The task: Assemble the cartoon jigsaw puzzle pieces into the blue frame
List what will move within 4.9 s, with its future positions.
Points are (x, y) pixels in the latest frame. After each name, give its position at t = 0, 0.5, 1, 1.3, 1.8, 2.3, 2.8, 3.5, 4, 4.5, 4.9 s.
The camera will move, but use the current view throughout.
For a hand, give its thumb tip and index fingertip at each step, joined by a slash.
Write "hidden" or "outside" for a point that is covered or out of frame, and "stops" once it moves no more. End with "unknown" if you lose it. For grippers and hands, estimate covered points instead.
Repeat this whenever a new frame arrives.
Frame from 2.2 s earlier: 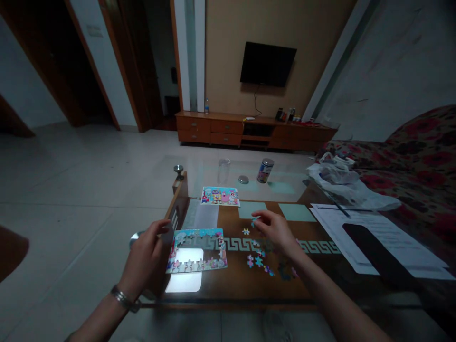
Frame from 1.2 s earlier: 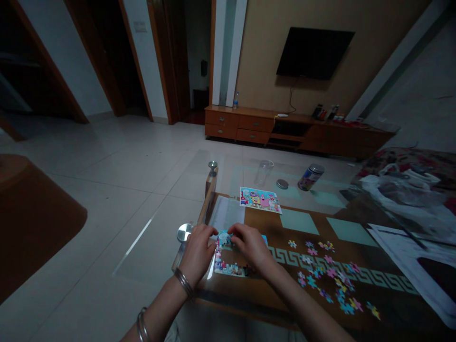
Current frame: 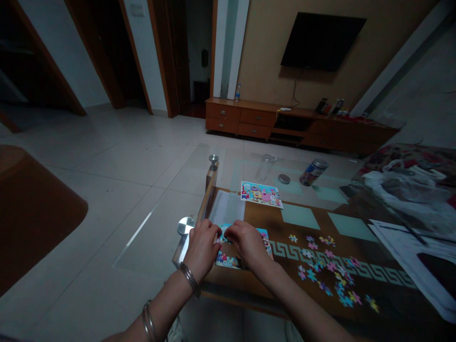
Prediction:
left hand: (215, 242)/(222, 237) (215, 242)/(222, 237) (217, 240)/(222, 236) (222, 231)/(223, 232) (225, 237)/(220, 225) (215, 235)/(220, 225) (215, 241)/(222, 234) stops
right hand: (231, 235)/(226, 240) (231, 244)/(232, 240) (232, 238)/(228, 236) (226, 237)/(228, 236) (230, 246)/(222, 237) (234, 246)/(229, 237) (229, 246)/(227, 239) (233, 242)/(228, 238) (229, 248)/(225, 247) (235, 248)/(230, 251) (239, 248)/(231, 245)

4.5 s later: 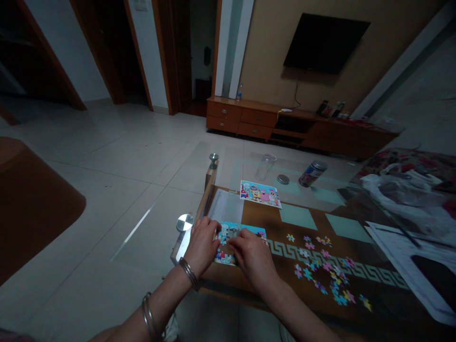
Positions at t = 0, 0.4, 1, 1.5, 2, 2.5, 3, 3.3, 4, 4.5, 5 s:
light blue jigsaw piece: hidden hidden hidden hidden hidden hidden hidden (426, 298) (426, 298) (426, 298) (398, 289)
left hand: (213, 239)/(220, 232) (214, 236)/(220, 231) (208, 235)/(211, 231) (216, 234)/(213, 229) (215, 236)/(213, 228) (215, 238)/(213, 228) (217, 231)/(211, 229) (207, 224)/(205, 225) (200, 220)/(199, 221) (203, 223)/(203, 223) (211, 228)/(210, 227)
right hand: (233, 245)/(228, 248) (237, 245)/(229, 243) (292, 236)/(283, 235) (308, 240)/(297, 239) (326, 249)/(317, 247) (344, 249)/(334, 248) (354, 255)/(344, 253) (363, 266)/(355, 264) (382, 275)/(370, 270) (359, 272)/(351, 266) (350, 269)/(344, 264)

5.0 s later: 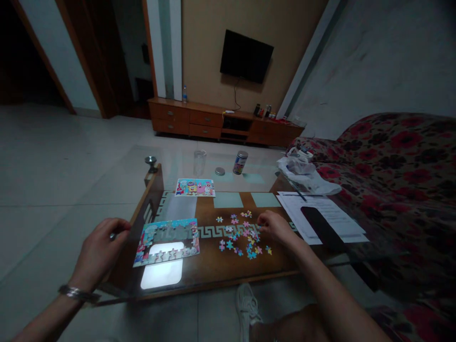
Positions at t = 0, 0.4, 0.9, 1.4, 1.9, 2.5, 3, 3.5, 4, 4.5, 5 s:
light blue jigsaw piece: (259, 228) (246, 220) (128, 237) (106, 234) (113, 234) (118, 237) (137, 238) (129, 247) (132, 249) (136, 247) (139, 246)
left hand: (128, 231)/(129, 230) (126, 230)/(129, 230) (152, 237)/(155, 234) (143, 232)/(139, 231) (142, 232)/(137, 233) (144, 236)/(138, 236) (133, 242)/(136, 234) (135, 255)/(141, 243) (133, 255)/(141, 243) (137, 248)/(141, 243) (140, 247)/(141, 240)
right hand: (263, 229)/(259, 226) (254, 219)/(255, 220) (165, 239)/(166, 234) (150, 236)/(147, 232) (151, 236)/(148, 234) (152, 237)/(150, 235) (161, 238)/(158, 236) (151, 247)/(151, 244) (152, 249)/(151, 244) (153, 247)/(151, 244) (154, 244)/(152, 244)

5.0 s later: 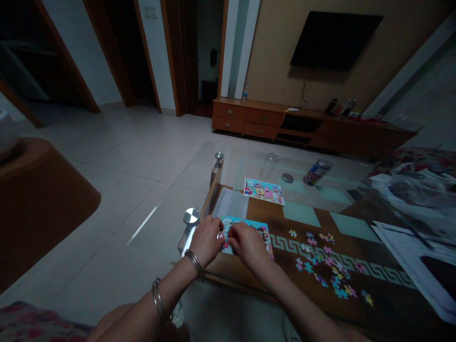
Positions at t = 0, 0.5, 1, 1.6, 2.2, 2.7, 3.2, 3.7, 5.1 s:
left hand: (221, 237)/(222, 231) (216, 235)/(222, 232) (220, 244)/(222, 234) (221, 244)/(222, 233) (221, 244)/(223, 233) (215, 243)/(221, 231) (206, 234)/(211, 231) (214, 251)/(221, 238) (216, 255)/(225, 241)
right hand: (233, 239)/(230, 238) (234, 239)/(230, 239) (233, 238)/(230, 239) (228, 238)/(229, 239) (228, 239)/(228, 237) (241, 234)/(238, 236) (241, 244)/(233, 248) (240, 246)/(232, 243) (238, 249)/(231, 247)

